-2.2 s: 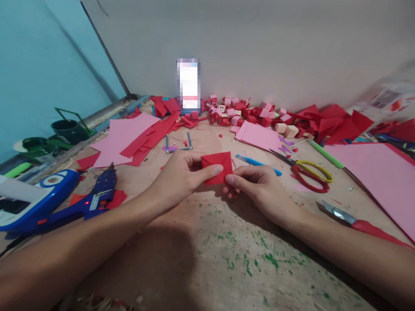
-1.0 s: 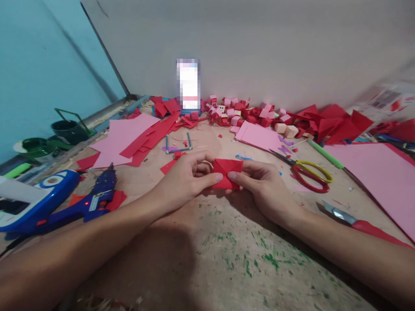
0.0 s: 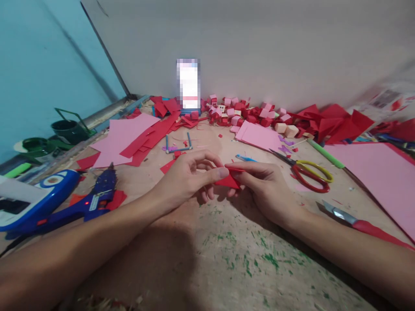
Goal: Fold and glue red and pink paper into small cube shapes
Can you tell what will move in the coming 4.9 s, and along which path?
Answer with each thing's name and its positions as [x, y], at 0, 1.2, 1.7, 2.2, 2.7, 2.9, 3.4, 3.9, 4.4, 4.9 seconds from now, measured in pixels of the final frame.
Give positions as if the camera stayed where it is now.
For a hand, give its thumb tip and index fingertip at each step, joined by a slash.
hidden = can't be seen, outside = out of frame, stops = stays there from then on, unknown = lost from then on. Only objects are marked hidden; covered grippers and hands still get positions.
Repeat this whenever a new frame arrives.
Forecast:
small folded red paper square: [229, 177] [225, 167] [224, 168] [228, 166] [229, 175] [227, 176] [230, 177] [232, 175] [229, 167] [228, 166]
left hand: [231, 174]/[223, 172] [223, 168]/[222, 170] [221, 163]/[217, 177] [225, 173]/[228, 177] [223, 174]/[225, 183] [222, 173]/[223, 184] [226, 186]/[217, 202] [233, 188]/[222, 203] [223, 181]/[217, 196] [223, 180]/[219, 194]
right hand: [230, 175]/[224, 170] [226, 173]/[223, 166] [227, 168]/[224, 177] [225, 171]/[221, 179] [219, 184]/[219, 191] [222, 180]/[221, 186] [228, 170]/[230, 178] [232, 167]/[237, 178] [223, 175]/[224, 181] [222, 176]/[226, 184]

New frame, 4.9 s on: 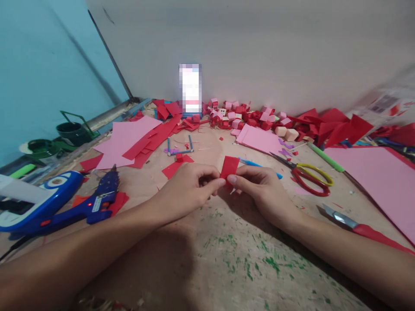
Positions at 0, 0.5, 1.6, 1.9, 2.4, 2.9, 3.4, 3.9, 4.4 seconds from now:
small folded red paper square: [230, 169] [228, 168] [228, 177] [228, 179] [229, 182] [228, 184] [225, 187] [222, 194] [221, 198]
left hand: [224, 182]/[220, 197] [222, 182]/[221, 194] [228, 183]/[219, 198] [227, 185]/[220, 199] [228, 189]/[223, 203] [230, 191]/[222, 205] [228, 184]/[221, 199] [227, 180]/[222, 189] [227, 183]/[224, 190]
right hand: [224, 178]/[227, 187] [222, 181]/[225, 192] [225, 180]/[229, 192] [227, 176]/[234, 193] [233, 173]/[236, 189] [231, 171]/[235, 186] [225, 178]/[227, 190] [218, 192]/[221, 199] [218, 193]/[216, 201]

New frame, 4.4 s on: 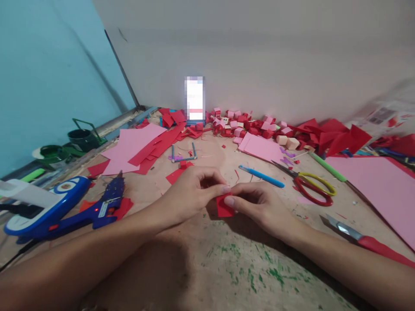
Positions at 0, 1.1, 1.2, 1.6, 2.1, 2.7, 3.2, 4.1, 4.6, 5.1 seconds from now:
small folded red paper square: [225, 206] [234, 185] [234, 182] [234, 185] [231, 181] [229, 181] [228, 182] [226, 185] [230, 187] [226, 184]
left hand: [231, 191]/[227, 198] [228, 187]/[225, 197] [227, 183]/[223, 193] [229, 188]/[227, 188] [230, 188]/[234, 183] [226, 188]/[239, 185] [225, 179]/[227, 183] [224, 183]/[222, 179] [231, 184]/[223, 182] [228, 184]/[228, 171]
right hand: [222, 200]/[219, 208] [238, 177]/[235, 191] [236, 181]/[233, 193] [228, 185]/[230, 198] [229, 186]/[228, 188] [234, 185]/[232, 185] [232, 181]/[233, 190] [230, 185]/[223, 187] [231, 186]/[224, 184] [226, 187]/[223, 190]

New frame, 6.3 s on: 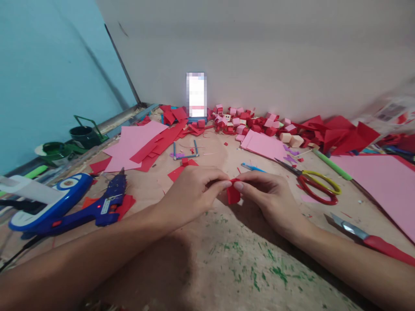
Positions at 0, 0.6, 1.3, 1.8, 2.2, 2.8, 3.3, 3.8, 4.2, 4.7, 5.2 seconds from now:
small folded red paper square: [233, 192] [233, 194] [232, 185] [232, 182] [231, 176] [231, 176] [230, 180] [231, 177] [234, 182] [234, 180] [234, 179]
left hand: [228, 182]/[233, 191] [229, 184]/[234, 194] [229, 175]/[228, 186] [232, 177]/[231, 182] [231, 178]/[227, 190] [235, 184]/[236, 196] [232, 183]/[231, 193] [227, 176]/[231, 177] [226, 180]/[231, 182] [224, 177]/[224, 160] [210, 172]/[219, 180]
right hand: [233, 184]/[233, 187] [232, 185]/[231, 191] [227, 187]/[227, 202] [227, 187]/[226, 201] [227, 188]/[227, 205] [228, 191]/[231, 210] [228, 189]/[225, 181] [231, 187]/[225, 179] [231, 181]/[229, 187] [233, 180]/[229, 185] [233, 178]/[230, 184]

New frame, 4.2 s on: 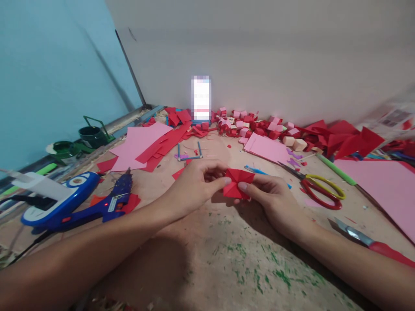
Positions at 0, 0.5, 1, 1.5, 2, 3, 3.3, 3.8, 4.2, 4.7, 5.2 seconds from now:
small folded red paper square: [238, 184] [238, 182] [238, 180] [236, 182] [235, 183] [236, 185] [241, 179] [244, 178] [235, 164] [239, 169] [239, 176]
left hand: [230, 182]/[235, 183] [228, 178]/[228, 162] [214, 173]/[224, 182] [224, 174]/[232, 176] [224, 174]/[233, 175] [225, 178]/[232, 180] [238, 199]/[240, 193] [239, 191]/[245, 193] [232, 172]/[231, 176] [233, 175]/[232, 181] [233, 177]/[227, 174]
right hand: [235, 183]/[234, 189] [237, 181]/[233, 187] [237, 180]/[234, 186] [236, 181]/[230, 186] [236, 183]/[231, 188] [232, 184]/[231, 188] [240, 181]/[236, 183] [239, 184]/[239, 189] [246, 181]/[254, 166] [242, 178]/[243, 183] [239, 185]/[250, 168]

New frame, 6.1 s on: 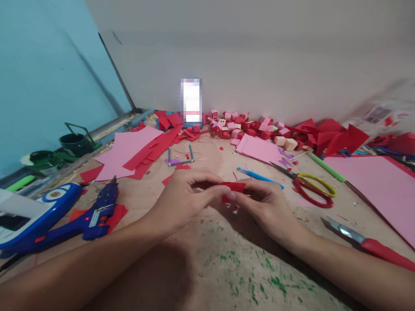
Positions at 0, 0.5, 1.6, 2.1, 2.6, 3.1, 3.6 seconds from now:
small folded red paper square: [232, 189] [230, 194] [236, 188] [233, 194] [226, 201] [218, 202] [223, 204]
left hand: [226, 189]/[231, 194] [223, 189]/[231, 196] [226, 197]/[223, 212] [229, 198]/[229, 209] [230, 197]/[225, 210] [229, 192]/[223, 207] [231, 195]/[220, 213]
right hand: [224, 194]/[224, 200] [223, 198]/[222, 204] [228, 190]/[232, 196] [230, 188]/[230, 195] [234, 190]/[228, 198] [231, 198]/[225, 196] [230, 194]/[228, 199]

